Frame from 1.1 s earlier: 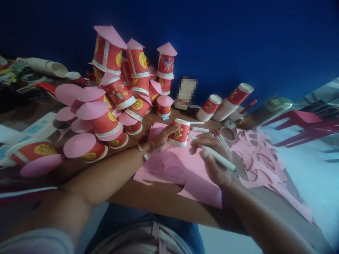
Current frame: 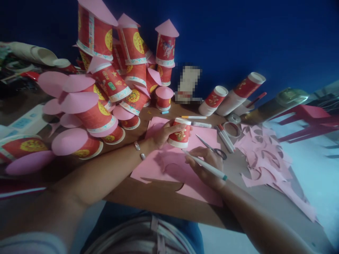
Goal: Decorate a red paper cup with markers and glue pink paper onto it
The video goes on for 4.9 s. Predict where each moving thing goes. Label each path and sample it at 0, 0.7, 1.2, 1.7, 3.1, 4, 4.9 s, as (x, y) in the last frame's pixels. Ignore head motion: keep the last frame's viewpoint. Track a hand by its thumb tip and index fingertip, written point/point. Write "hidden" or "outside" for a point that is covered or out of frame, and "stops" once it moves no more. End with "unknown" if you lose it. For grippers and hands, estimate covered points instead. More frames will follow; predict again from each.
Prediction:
right hand: (185, 155)/(188, 158) (185, 155)/(188, 157) (191, 151)/(193, 151) (190, 153)/(185, 154) (191, 152)/(189, 153) (189, 155)/(187, 156) (189, 159)/(185, 157)

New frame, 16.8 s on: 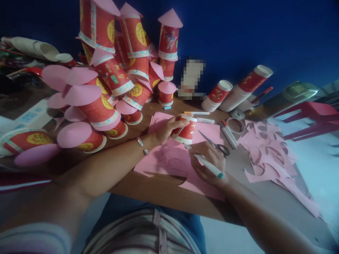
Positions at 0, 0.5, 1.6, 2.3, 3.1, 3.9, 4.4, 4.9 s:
white marker with green end: (207, 164) (208, 164) (201, 163) (203, 165) (206, 167) (205, 164) (206, 161) (209, 125)
left hand: (190, 122)/(194, 119) (193, 125)/(193, 123) (197, 128)/(192, 122) (199, 130)/(192, 122) (199, 129)/(192, 122) (192, 122)/(190, 122) (190, 120)/(190, 121) unknown
right hand: (193, 154)/(189, 153) (192, 150)/(190, 152) (190, 152)/(186, 153) (191, 153)/(186, 154) (192, 153)/(189, 154) (193, 150)/(190, 151) (193, 149)/(192, 151) (203, 125)/(195, 114)

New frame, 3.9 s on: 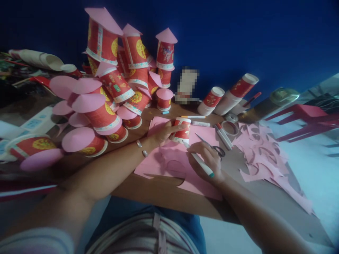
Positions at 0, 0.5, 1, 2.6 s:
white marker with green end: (201, 164) (202, 161) (204, 128) (206, 158)
right hand: (190, 151)/(187, 153) (190, 150)/(189, 152) (199, 128)/(191, 118) (191, 145)/(190, 146)

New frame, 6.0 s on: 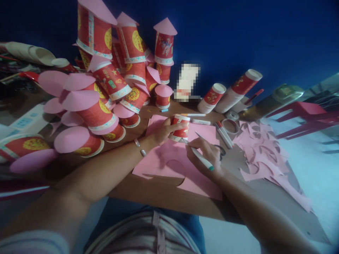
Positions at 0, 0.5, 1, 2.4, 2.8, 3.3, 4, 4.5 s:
right hand: (189, 145)/(189, 149) (190, 147)/(189, 152) (191, 145)/(190, 150) (189, 150)/(188, 154) (190, 147)/(189, 153) (190, 146)/(189, 151) (186, 153)/(184, 155) (189, 146)/(188, 151)

